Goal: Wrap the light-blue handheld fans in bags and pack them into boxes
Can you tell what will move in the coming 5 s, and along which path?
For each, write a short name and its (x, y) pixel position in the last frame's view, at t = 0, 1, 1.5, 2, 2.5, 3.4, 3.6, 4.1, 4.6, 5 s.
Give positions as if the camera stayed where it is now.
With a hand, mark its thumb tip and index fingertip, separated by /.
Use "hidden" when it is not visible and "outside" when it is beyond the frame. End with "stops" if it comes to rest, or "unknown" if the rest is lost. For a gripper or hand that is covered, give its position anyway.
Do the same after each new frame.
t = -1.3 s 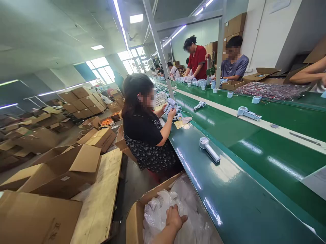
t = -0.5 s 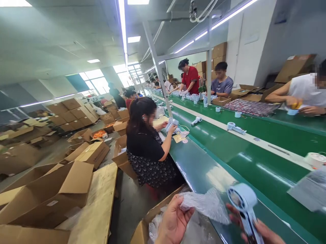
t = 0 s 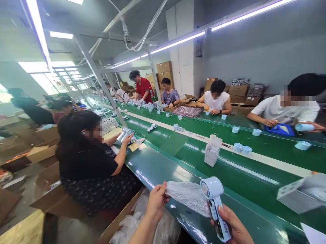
light-blue handheld fan: (216, 207) outside outside outside outside (230, 205) (230, 194) (253, 229) (249, 227) (238, 216)
bubble wrap bag: (187, 197) (244, 218) (244, 218) (237, 233) (224, 241) (233, 203) (235, 194) (261, 231) (259, 230) (244, 217)
white product box: hidden outside outside outside outside outside (280, 240) (255, 243) (251, 243) (237, 227)
left hand: (167, 181)/(165, 191) outside (242, 233)/(243, 240) outside outside unknown
right hand: (217, 206)/(211, 204) outside/(240, 233) outside/(258, 243) outside outside outside/(319, 232) (285, 243)/(275, 205) (271, 232)/(262, 225) (263, 235)/(257, 228) (257, 221)/(249, 212)

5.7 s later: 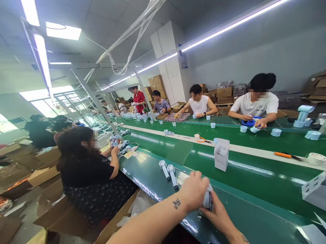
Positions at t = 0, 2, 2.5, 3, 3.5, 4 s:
light-blue handheld fan: (173, 176) (171, 191) (195, 196) (215, 219) (198, 216) (195, 218)
bubble wrap bag: hidden (151, 189) (186, 194) (197, 200) (195, 196) (198, 198)
white product box: (207, 199) (212, 154) stops
left hand: (201, 190)/(204, 186) (145, 180)/(148, 180) (185, 204)/(187, 201) (198, 202)/(193, 202) (186, 194)/(181, 195) (182, 198)/(186, 200)
right hand: (202, 207)/(205, 190) (172, 190)/(169, 190) (193, 192)/(192, 192) (221, 223)/(209, 209) (200, 216)/(195, 210) (198, 218)/(199, 208)

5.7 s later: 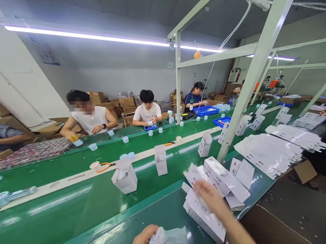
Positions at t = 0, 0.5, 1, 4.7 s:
white product box: (218, 171) (208, 167) (156, 232) (120, 177)
right hand: (198, 192)/(195, 190) (208, 165)/(206, 157) (138, 214)/(144, 225) unknown

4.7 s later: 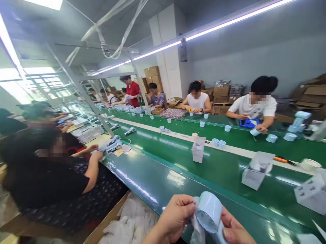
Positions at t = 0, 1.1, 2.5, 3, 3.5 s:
light-blue handheld fan: hidden outside outside (260, 233) (244, 209)
bubble wrap bag: (197, 222) (230, 205) outside (250, 230) (237, 206)
left hand: (198, 204)/(198, 211) (223, 205)/(217, 210) outside/(244, 242) unknown

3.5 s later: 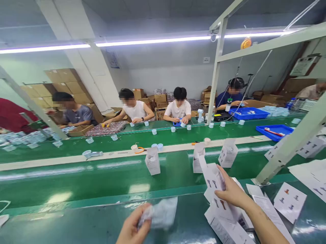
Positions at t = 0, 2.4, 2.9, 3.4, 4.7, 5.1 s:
white product box: (218, 190) hidden hidden (151, 165) stops
bunch of bubble wrap bags: hidden outside outside (122, 217) (154, 225) (138, 227)
left hand: (152, 218)/(153, 209) outside outside (123, 243)/(130, 229) outside outside/(97, 243)

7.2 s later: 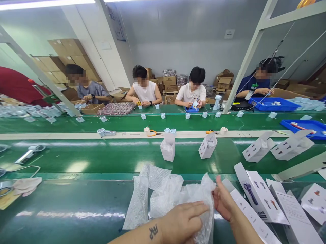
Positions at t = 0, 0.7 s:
right hand: (214, 178)/(201, 189) (217, 180)/(210, 181)

